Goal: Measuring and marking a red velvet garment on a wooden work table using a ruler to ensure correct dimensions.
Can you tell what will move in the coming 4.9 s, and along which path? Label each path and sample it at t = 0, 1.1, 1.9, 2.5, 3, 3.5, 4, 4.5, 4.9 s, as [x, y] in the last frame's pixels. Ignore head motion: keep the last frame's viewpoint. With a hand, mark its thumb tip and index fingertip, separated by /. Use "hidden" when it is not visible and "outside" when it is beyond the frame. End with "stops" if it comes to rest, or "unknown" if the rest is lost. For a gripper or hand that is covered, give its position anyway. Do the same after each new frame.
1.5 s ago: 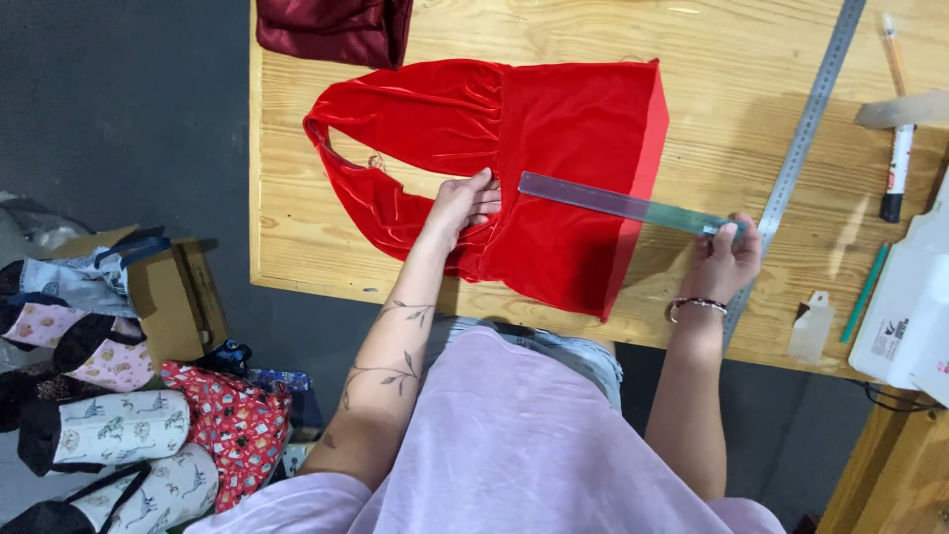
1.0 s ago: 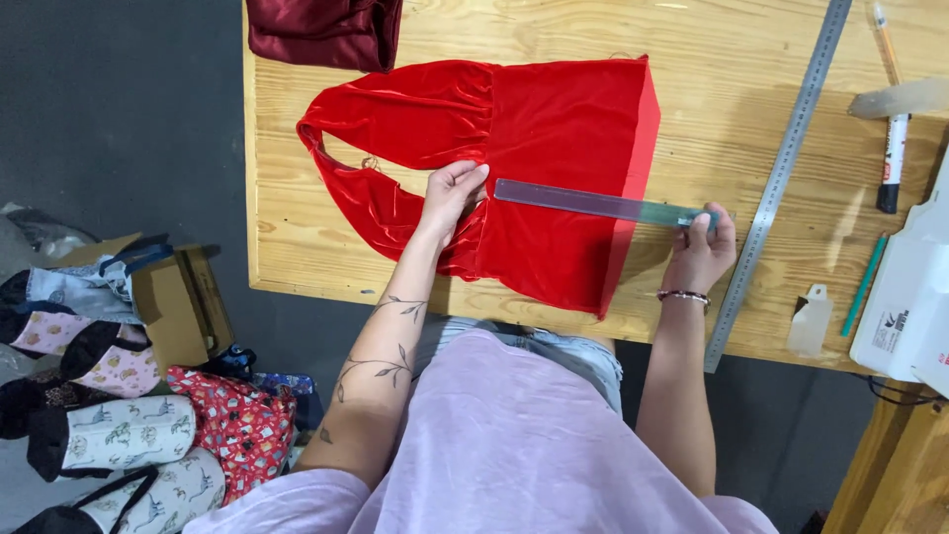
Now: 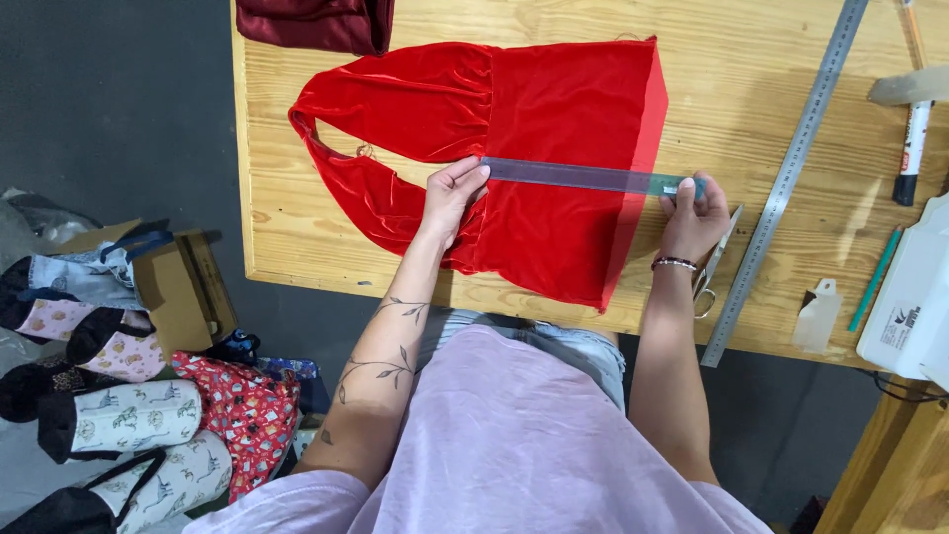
translucent teal plastic ruler: [593, 178] [588, 164] [583, 160] [581, 159] [586, 160] [591, 160] stops
right hand: [691, 182]/[705, 173] [686, 163]/[692, 155] [678, 158]/[685, 154] [679, 159]/[690, 153] [682, 160]/[691, 155] [683, 158]/[693, 156] [682, 168]/[701, 160] [684, 157]/[694, 155] [681, 153]/[692, 149]

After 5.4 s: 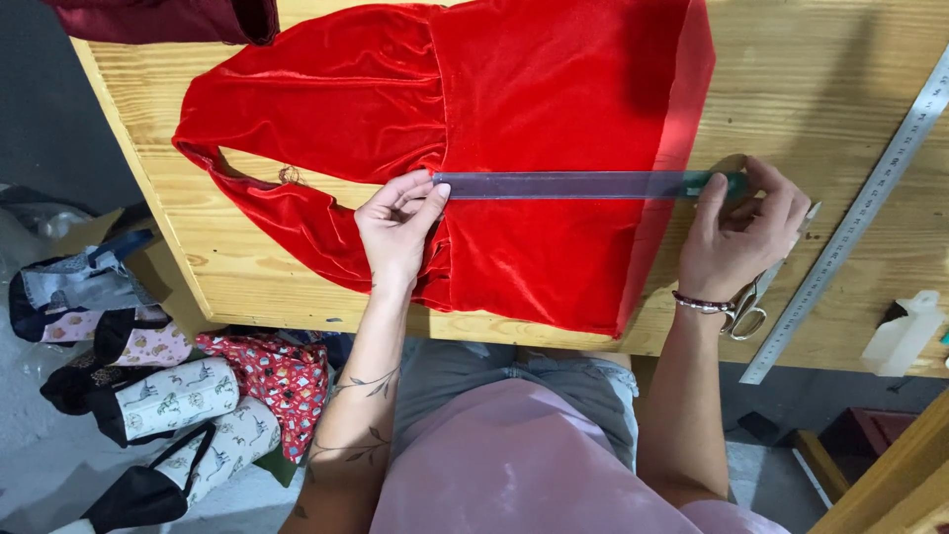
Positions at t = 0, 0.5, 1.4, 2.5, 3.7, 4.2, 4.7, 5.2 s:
red velvet halter top: [457, 156] [457, 156] [457, 156] [457, 156] [457, 156] [457, 156] [464, 177] [471, 176]
translucent teal plastic ruler: [590, 184] [584, 182] [530, 169] [567, 179] [605, 183] [598, 196] [801, 76] [803, 91]
left hand: [443, 191]/[429, 170] [442, 194]/[427, 170] [423, 189]/[408, 166] [439, 191]/[427, 173] [448, 187]/[432, 171] [444, 201]/[438, 183] [460, 288]/[455, 274] [477, 339]/[475, 333]
right hand: [726, 175]/[746, 165] [732, 173]/[743, 172] [703, 179]/[700, 176] [712, 177]/[712, 183] [738, 183]/[743, 186] [702, 205]/[720, 207] [786, 173]/[807, 177] [620, 330]/[639, 313]

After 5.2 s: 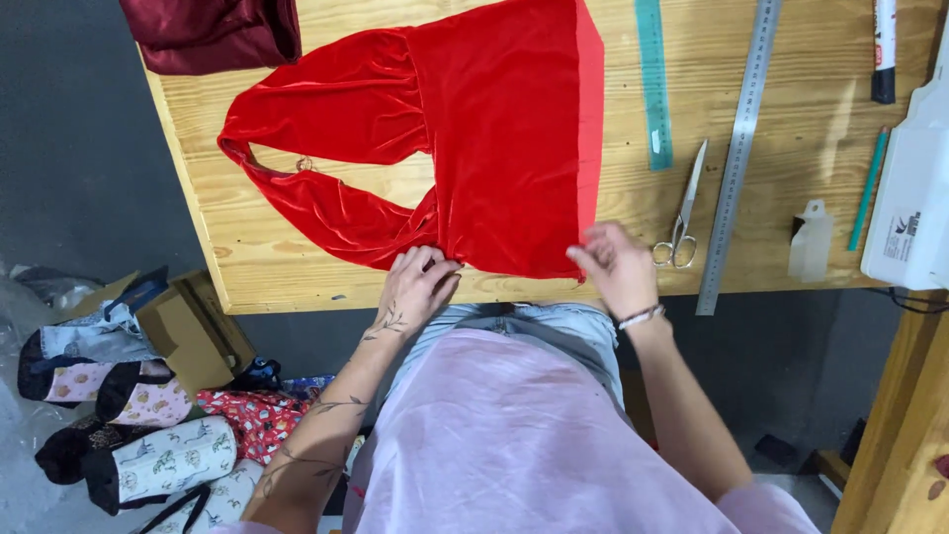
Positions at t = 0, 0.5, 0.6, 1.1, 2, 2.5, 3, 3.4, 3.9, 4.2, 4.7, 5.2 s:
red velvet halter top: [442, 145] [444, 148] [444, 149] [443, 145] [388, 155] [165, 260] [454, 149] [460, 138] [441, 136] [443, 141] [432, 144] [423, 144]
left hand: [458, 276]/[456, 269] [453, 273]/[455, 270] [464, 275]/[465, 273] [558, 270]/[560, 264] [331, 255]/[325, 251] outside outside [493, 29]/outside [441, 142]/[437, 136] [439, 91]/[428, 88] [413, 87]/[398, 75] [405, 96]/[390, 64]
right hand: [571, 253]/[583, 237] [575, 286]/[588, 267] [575, 284]/[585, 270] [587, 251]/[584, 242] [542, 168]/[525, 160] [460, 310]/[453, 287] [590, 232]/[588, 237] [605, 223]/[621, 242] [549, 95]/[550, 90] [447, 223]/[470, 215] [454, 228]/[461, 218] [473, 194]/[470, 190]

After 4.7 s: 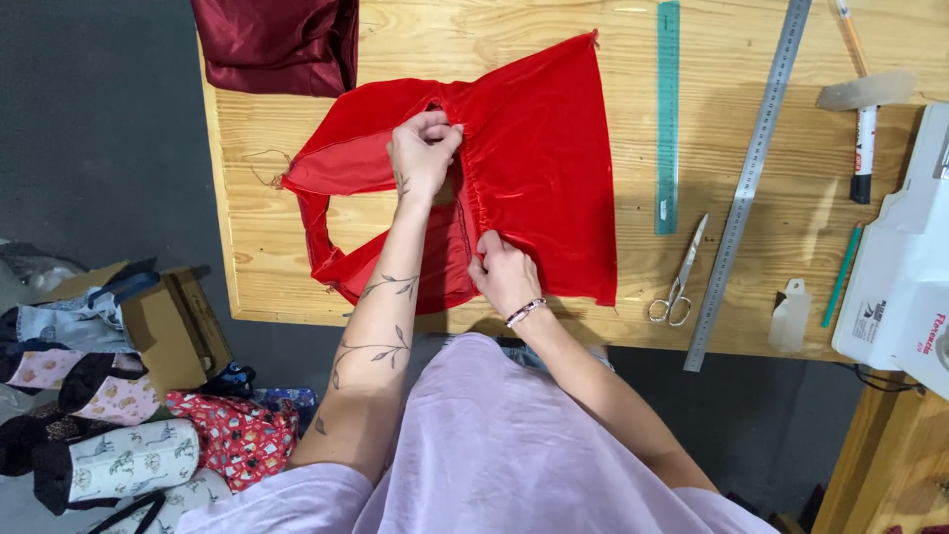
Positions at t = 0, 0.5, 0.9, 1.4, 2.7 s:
translucent teal plastic ruler: [667, 119] [667, 119] [667, 119] [667, 119] [556, 181]
left hand: [460, 132]/[447, 120] [456, 141]/[448, 113] [517, 233]/[509, 177] [491, 251]/[458, 192] [455, 213]/[447, 206]
right hand: [476, 261]/[484, 253] [501, 234]/[498, 230] [522, 203]/[534, 158] [587, 182]/[612, 151] [596, 201]/[610, 182]

